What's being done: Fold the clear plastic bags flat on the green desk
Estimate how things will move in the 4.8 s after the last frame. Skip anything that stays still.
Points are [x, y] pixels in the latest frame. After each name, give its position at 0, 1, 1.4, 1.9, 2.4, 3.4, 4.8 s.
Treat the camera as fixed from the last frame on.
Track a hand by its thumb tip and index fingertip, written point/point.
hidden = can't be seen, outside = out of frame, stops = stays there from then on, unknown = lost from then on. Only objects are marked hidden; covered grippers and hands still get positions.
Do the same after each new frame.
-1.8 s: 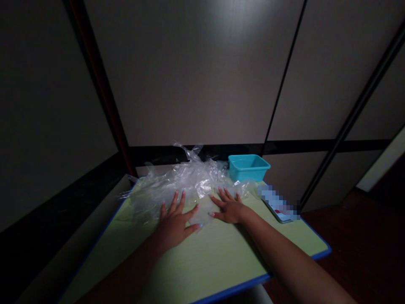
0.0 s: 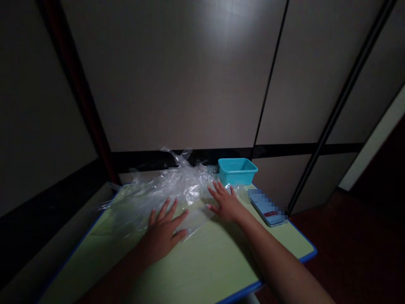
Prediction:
clear plastic bag: [193, 220] [191, 224] [190, 223] [189, 224] [193, 221] [192, 215] [189, 227]
left hand: [183, 231]/[189, 213] [184, 231]/[181, 230] [183, 235]/[179, 239] [183, 242]/[187, 239] [185, 232]/[194, 227] [173, 202]/[180, 208] [185, 235]/[191, 218]

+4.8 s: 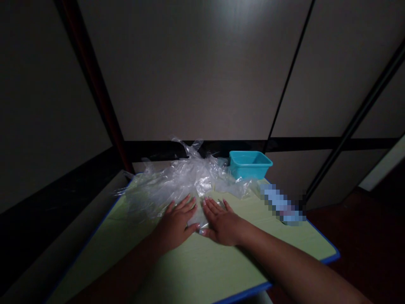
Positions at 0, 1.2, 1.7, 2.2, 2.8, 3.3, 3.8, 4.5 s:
left hand: [196, 225]/[201, 208] [190, 219]/[184, 215] [192, 213]/[190, 216] [198, 218]/[199, 215] [196, 209]/[194, 217] [199, 209]/[198, 215] [198, 208]/[199, 215] [199, 209]/[201, 213]
right hand: [200, 234]/[202, 204] [200, 234]/[201, 206] [201, 234]/[202, 205] [201, 234]/[202, 205] [199, 235]/[201, 206] [197, 244]/[195, 211] [199, 241]/[201, 205] [195, 250]/[194, 219]

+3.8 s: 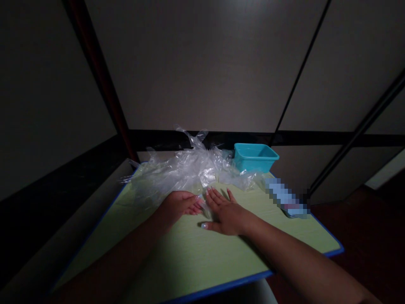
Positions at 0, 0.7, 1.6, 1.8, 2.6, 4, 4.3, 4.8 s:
left hand: [202, 197]/[202, 204] [203, 199]/[205, 203] [206, 202]/[209, 207] [206, 201]/[210, 200] [198, 200]/[198, 195] [198, 201]/[197, 202] [199, 201]/[197, 204] [199, 201]/[194, 206]
right hand: [202, 228]/[204, 194] [198, 237]/[198, 208] [197, 239]/[196, 204] stops

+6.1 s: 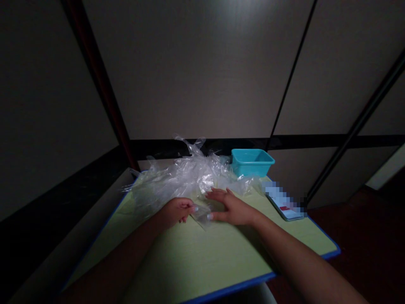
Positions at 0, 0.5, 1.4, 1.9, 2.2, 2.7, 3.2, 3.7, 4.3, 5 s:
left hand: [197, 209]/[193, 213] [199, 211]/[195, 216] [199, 212]/[196, 215] [198, 215]/[200, 207] [197, 216]/[200, 207] [197, 215]/[200, 207] [198, 215]/[201, 207] [197, 216]/[201, 207] [197, 216]/[203, 208] [197, 217]/[204, 210]
right hand: [209, 222]/[204, 198] [208, 214]/[211, 217] [210, 211]/[211, 215] [213, 211]/[216, 214] [214, 211]/[217, 214] [211, 208]/[215, 212] [213, 210]/[216, 212] stops

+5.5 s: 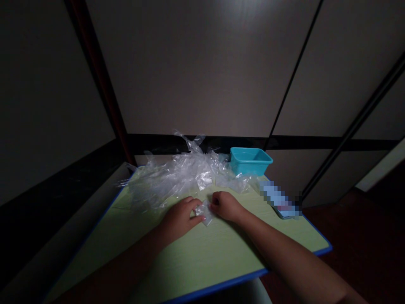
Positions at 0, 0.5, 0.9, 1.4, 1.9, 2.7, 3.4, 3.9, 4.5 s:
left hand: [203, 218]/[204, 207] [203, 217]/[205, 209] [207, 218]/[205, 217] [206, 220]/[202, 216] [207, 220]/[202, 211] [201, 216]/[198, 211] [198, 217]/[194, 210] stops
right hand: [213, 206]/[214, 207] [212, 207]/[214, 207] [211, 206]/[212, 205] [214, 206]/[216, 201] [209, 217]/[200, 201] [206, 220]/[206, 195] [210, 219]/[203, 198] [210, 215]/[201, 196] [210, 214]/[205, 195]

